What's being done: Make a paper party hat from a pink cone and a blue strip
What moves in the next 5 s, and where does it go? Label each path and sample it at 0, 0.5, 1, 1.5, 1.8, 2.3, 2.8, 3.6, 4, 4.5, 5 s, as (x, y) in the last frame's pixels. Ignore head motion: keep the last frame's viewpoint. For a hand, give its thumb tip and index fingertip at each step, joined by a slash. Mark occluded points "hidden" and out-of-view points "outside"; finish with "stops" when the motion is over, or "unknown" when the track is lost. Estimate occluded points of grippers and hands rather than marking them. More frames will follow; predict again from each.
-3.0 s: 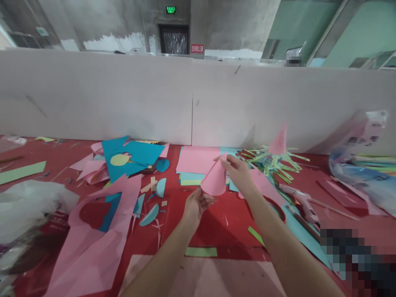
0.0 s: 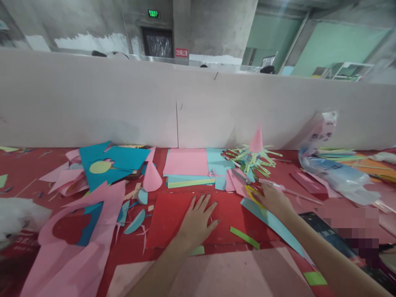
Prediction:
light blue paper sheet with scalloped cutout: (217, 160) (217, 160) (217, 160) (217, 160) (217, 157) (216, 152) (236, 141) (220, 171) (217, 178) (215, 180) (219, 193)
yellow-handled scissors: (250, 195) (258, 194) stops

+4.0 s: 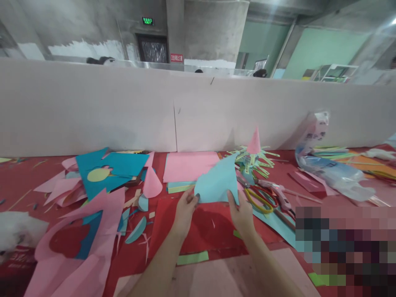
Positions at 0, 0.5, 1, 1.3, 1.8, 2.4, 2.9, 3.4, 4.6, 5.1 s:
light blue paper sheet with scalloped cutout: (219, 182) (218, 187) (222, 200) (227, 195) (221, 194) (221, 192) (224, 192) (216, 196) (213, 198) (223, 200)
left hand: (199, 196)/(195, 185) (193, 191)/(197, 189) (199, 196)/(200, 192) (205, 200)/(204, 190) (201, 196)/(203, 193) (199, 199)/(198, 193) (205, 204)/(204, 191) (196, 201)/(196, 199) (192, 203)/(192, 198) (192, 205)/(195, 196)
right hand: (228, 194)/(228, 194) (231, 193)/(228, 201) (237, 190)/(234, 188) (238, 190)/(235, 187) (235, 191)/(233, 192) (236, 187)/(236, 194) (241, 186)/(238, 190) (232, 190)/(232, 198) (229, 196)/(227, 189) unknown

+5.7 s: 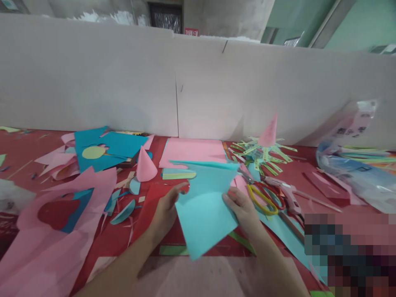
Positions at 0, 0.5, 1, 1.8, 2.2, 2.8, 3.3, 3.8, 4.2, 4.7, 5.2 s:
light blue paper sheet with scalloped cutout: (205, 205) (203, 194) (197, 206) (227, 175) (216, 181) (207, 192) (206, 191) (206, 188) stops
left hand: (183, 197)/(186, 185) (175, 189)/(178, 177) unknown
right hand: (225, 195)/(222, 192) (221, 195)/(219, 192) (216, 199)/(212, 197) (241, 188)/(239, 184) (234, 190)/(232, 187) (214, 212)/(212, 201) (211, 213)/(210, 215) (214, 203)/(220, 207) (214, 202)/(219, 206) stops

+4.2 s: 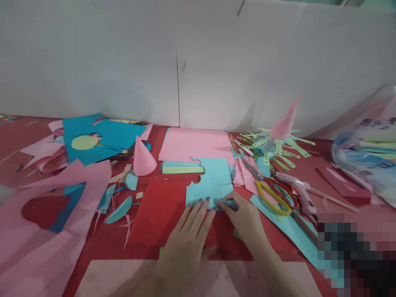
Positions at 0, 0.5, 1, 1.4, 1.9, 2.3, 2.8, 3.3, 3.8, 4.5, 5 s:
right hand: (220, 200)/(225, 205) (220, 199)/(225, 205) (220, 198)/(226, 204) (227, 198)/(231, 202) (227, 198)/(230, 202) (227, 199)/(230, 203) (223, 202)/(223, 190) (219, 206)/(225, 189) (237, 206)/(235, 193) (237, 206)/(234, 197) (243, 207)/(236, 199)

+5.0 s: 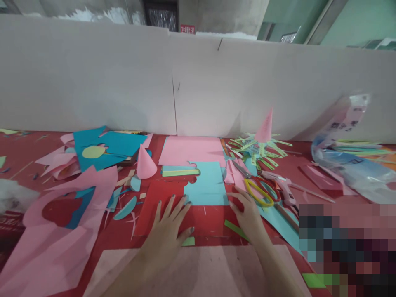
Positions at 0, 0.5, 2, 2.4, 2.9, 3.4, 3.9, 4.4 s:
left hand: (190, 227)/(192, 204) (189, 225)/(191, 205) (189, 223)/(192, 204) (193, 225)/(194, 205) (203, 224)/(201, 204) (181, 200)/(184, 193) (185, 198)/(184, 196) (183, 200)/(182, 201)
right hand: (232, 201)/(227, 195) (206, 218)/(205, 198) (213, 218)/(221, 201) (211, 220)/(211, 204) (209, 221)/(207, 204) (212, 215)/(215, 201) (227, 191)/(225, 191) (226, 196)/(229, 201)

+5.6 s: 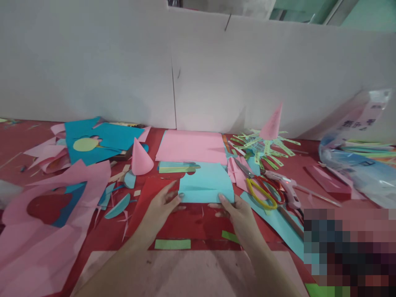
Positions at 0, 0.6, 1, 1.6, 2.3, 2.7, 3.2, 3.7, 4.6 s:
light blue paper sheet with scalloped cutout: (207, 184) (209, 188) (199, 179) (199, 179) (198, 182) (198, 185) (199, 180) stops
left hand: (182, 194)/(179, 182) (189, 199)/(187, 204) (180, 192)/(178, 187) (178, 192)/(175, 177) (182, 204)/(189, 201) (188, 212)/(196, 213) (205, 205)/(204, 204) (210, 227)/(211, 201) (210, 231)/(209, 202)
right hand: (220, 196)/(217, 194) (212, 197)/(210, 195) (224, 193)/(224, 192) (220, 195)/(223, 202) (218, 206)/(214, 205) (223, 212)/(214, 212) (219, 202)/(220, 205) (218, 201)/(219, 205) (216, 202)/(219, 199)

